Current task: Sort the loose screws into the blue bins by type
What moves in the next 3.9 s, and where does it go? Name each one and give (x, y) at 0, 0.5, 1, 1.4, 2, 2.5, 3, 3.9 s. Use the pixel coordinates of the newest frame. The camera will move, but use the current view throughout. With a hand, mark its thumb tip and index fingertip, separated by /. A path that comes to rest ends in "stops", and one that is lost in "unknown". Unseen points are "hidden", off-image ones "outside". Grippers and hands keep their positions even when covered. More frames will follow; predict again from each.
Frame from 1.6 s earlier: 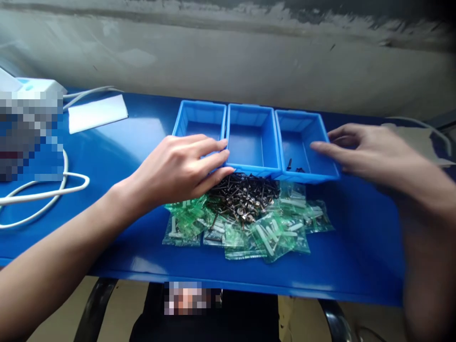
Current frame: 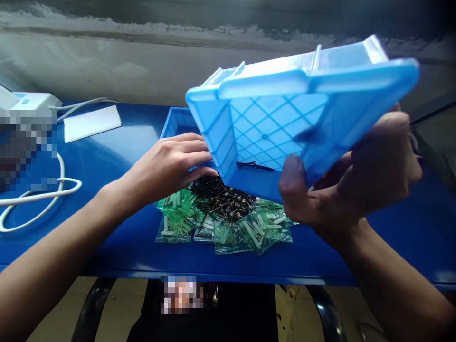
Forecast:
blue plastic bin: (289, 123) (260, 135) (321, 97) (279, 139) (274, 146) stops
left hand: (218, 169)/(203, 170) (222, 214)/(236, 205) (207, 172)/(218, 159) (215, 170)/(214, 165) (208, 168)/(218, 163) (208, 169)/(221, 160) (206, 170)/(219, 163) (206, 170)/(218, 167)
right hand: (289, 157)/(308, 166) (261, 181)/(270, 182) (324, 115)/(328, 116) (287, 141)/(295, 149) (254, 173)/(246, 160) (226, 198)/(218, 196) (232, 189)/(223, 192) (236, 195)/(226, 192)

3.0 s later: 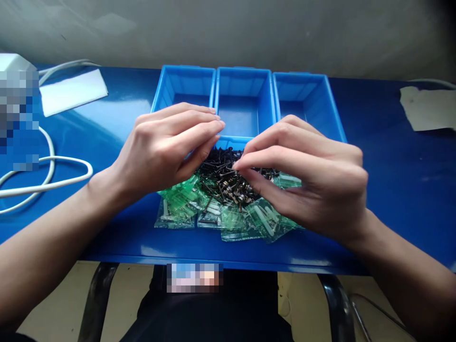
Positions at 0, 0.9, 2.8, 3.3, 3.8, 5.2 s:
black screw: hidden hidden (287, 150) (301, 110) stops
black screw: hidden hidden hidden (247, 167) hidden (302, 121)
right hand: (246, 166)/(235, 170) (249, 176)/(235, 172) (293, 160)/(292, 157) (269, 172)/(249, 169) unknown

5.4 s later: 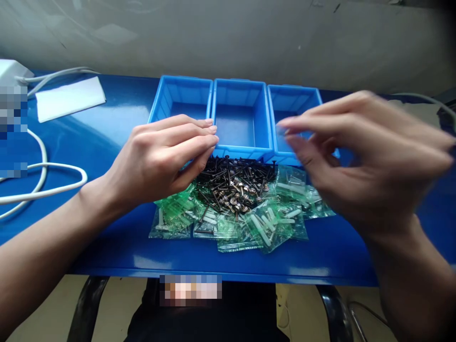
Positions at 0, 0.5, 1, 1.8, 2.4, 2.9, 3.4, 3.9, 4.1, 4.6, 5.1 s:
silver screw: hidden hidden hidden hidden hidden (241, 183) (255, 156) (222, 108) stops
silver screw: hidden hidden hidden hidden hidden hidden hidden (241, 179) (249, 132) (225, 123) (225, 123)
silver screw: hidden hidden hidden hidden hidden hidden hidden hidden hidden (239, 186) (248, 166)
right hand: (292, 147)/(279, 127) (237, 187)/(229, 187) (235, 190)/(230, 187) (276, 152)/(274, 139) (248, 181)/(237, 173) (249, 183)/(239, 181) (268, 152)/(262, 142) (253, 181)/(243, 184) (271, 152)/(258, 145) (251, 190)/(243, 194) (259, 160)/(258, 164)

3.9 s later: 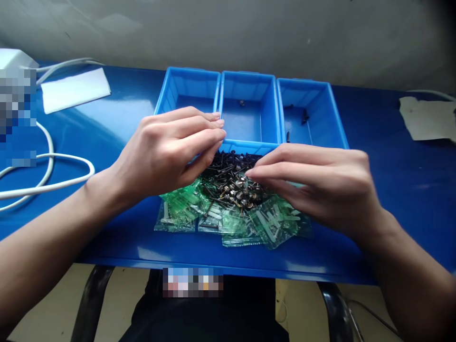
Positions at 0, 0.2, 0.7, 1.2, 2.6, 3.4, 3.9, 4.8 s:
silver screw: (247, 176) (257, 128) (232, 117) stops
silver screw: hidden hidden (246, 181) (256, 162) (233, 135) stops
black screw: hidden hidden hidden hidden (293, 136) (306, 142) stops
right hand: (260, 177)/(251, 180) (282, 148)/(269, 139) (258, 186)/(251, 190) (268, 156)/(267, 160) (294, 157)/(278, 140) (241, 176)/(229, 172) (265, 160)/(252, 157) (243, 181)/(229, 173)

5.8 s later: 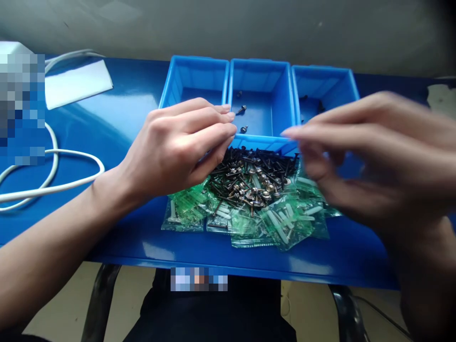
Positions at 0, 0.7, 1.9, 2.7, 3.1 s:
black screw: hidden (253, 161) (306, 122) stops
right hand: (294, 162)/(284, 135) (274, 165)/(266, 162) (276, 172)/(266, 169) (270, 189)/(261, 184) (270, 185)/(258, 183)

